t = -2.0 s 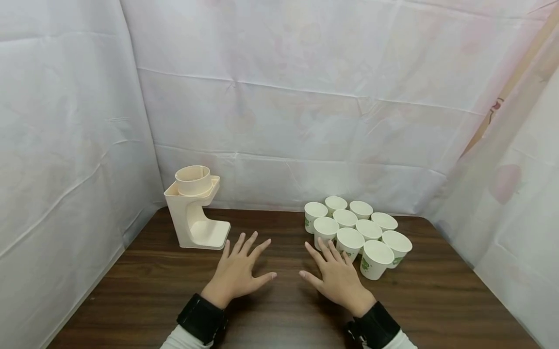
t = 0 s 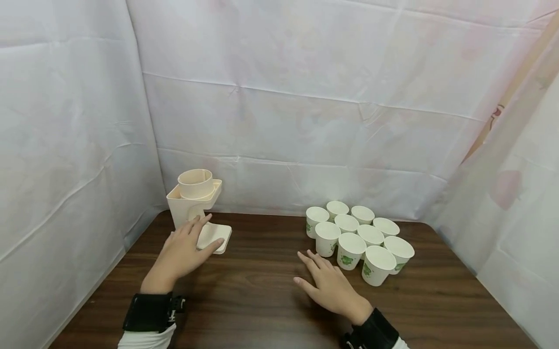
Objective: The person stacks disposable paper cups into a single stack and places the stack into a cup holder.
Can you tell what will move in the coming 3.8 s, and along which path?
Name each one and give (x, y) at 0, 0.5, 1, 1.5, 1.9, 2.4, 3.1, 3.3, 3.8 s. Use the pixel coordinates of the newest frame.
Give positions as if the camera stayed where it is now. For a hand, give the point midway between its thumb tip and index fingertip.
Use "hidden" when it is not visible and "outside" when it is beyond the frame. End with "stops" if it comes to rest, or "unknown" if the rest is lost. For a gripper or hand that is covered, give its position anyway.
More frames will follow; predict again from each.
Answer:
cream plastic cup holder: (196, 210) (196, 210) (196, 210) (196, 210) (196, 211) (196, 211) (203, 213) (206, 215) (214, 217)
left hand: (214, 228) (198, 225) (180, 226) (175, 218) (177, 214) (176, 213) (184, 218) (186, 219) (194, 224)
right hand: (296, 267) (284, 266) (273, 269) (265, 273) (263, 274) (270, 274) (281, 273) (284, 272) (295, 272)

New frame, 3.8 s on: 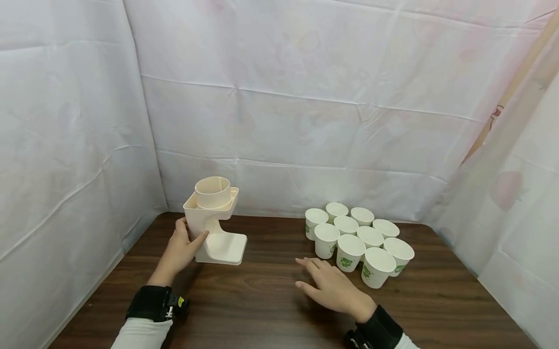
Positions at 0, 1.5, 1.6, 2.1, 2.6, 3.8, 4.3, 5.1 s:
cream plastic cup holder: (212, 219) (230, 230) stops
left hand: (193, 226) (211, 236) (212, 236) (209, 240) (210, 246) (229, 259) (240, 267) (266, 276)
right hand: (294, 274) (313, 278) (313, 278) (320, 273) (328, 268) (368, 258) stops

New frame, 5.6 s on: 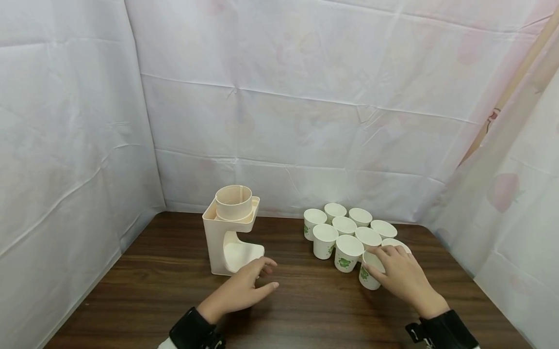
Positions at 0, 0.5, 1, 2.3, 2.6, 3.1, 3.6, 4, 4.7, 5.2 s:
white paper cup with green print: (371, 270) (371, 276) (363, 282) (325, 287) (320, 288) stops
left hand: (276, 277) (281, 272) (289, 275) (315, 283) (317, 285) (324, 286) (322, 288) stops
right hand: (366, 260) (363, 265) (353, 271) (313, 279) (309, 280) (305, 283) (305, 283) (314, 276) (335, 256) (339, 245)

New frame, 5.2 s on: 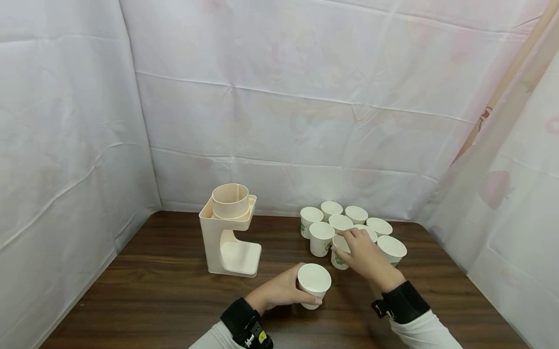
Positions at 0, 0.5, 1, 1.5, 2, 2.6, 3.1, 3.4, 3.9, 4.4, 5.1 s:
white paper cup with green print: (314, 285) (313, 285) (313, 285) (313, 286) (313, 286) (312, 287) (311, 287) (309, 287) (307, 286) (306, 291) (305, 298)
white paper cup with green print: (341, 252) (341, 252) (341, 253) (343, 260) (344, 265) (342, 270) (339, 259) (337, 256) (329, 256) (315, 262) (308, 279)
right hand: (336, 242) (336, 240) (336, 242) (334, 249) (334, 255) (333, 261) (330, 249) (328, 246) (321, 247) (304, 261) (295, 279)

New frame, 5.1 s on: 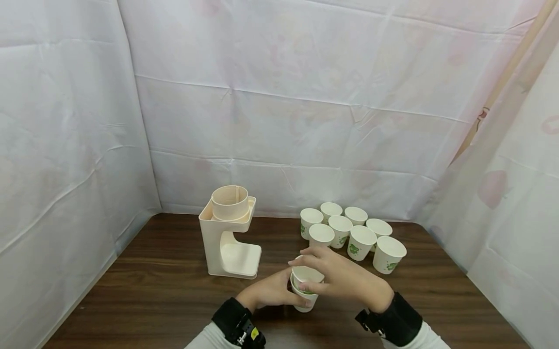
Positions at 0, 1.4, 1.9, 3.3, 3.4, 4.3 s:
right hand: (295, 279) (294, 288) (301, 284) (320, 249) (320, 246) (316, 230)

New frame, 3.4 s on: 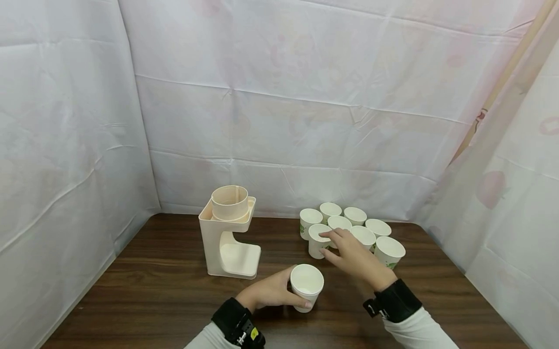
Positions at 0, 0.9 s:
right hand: (320, 246) (315, 231)

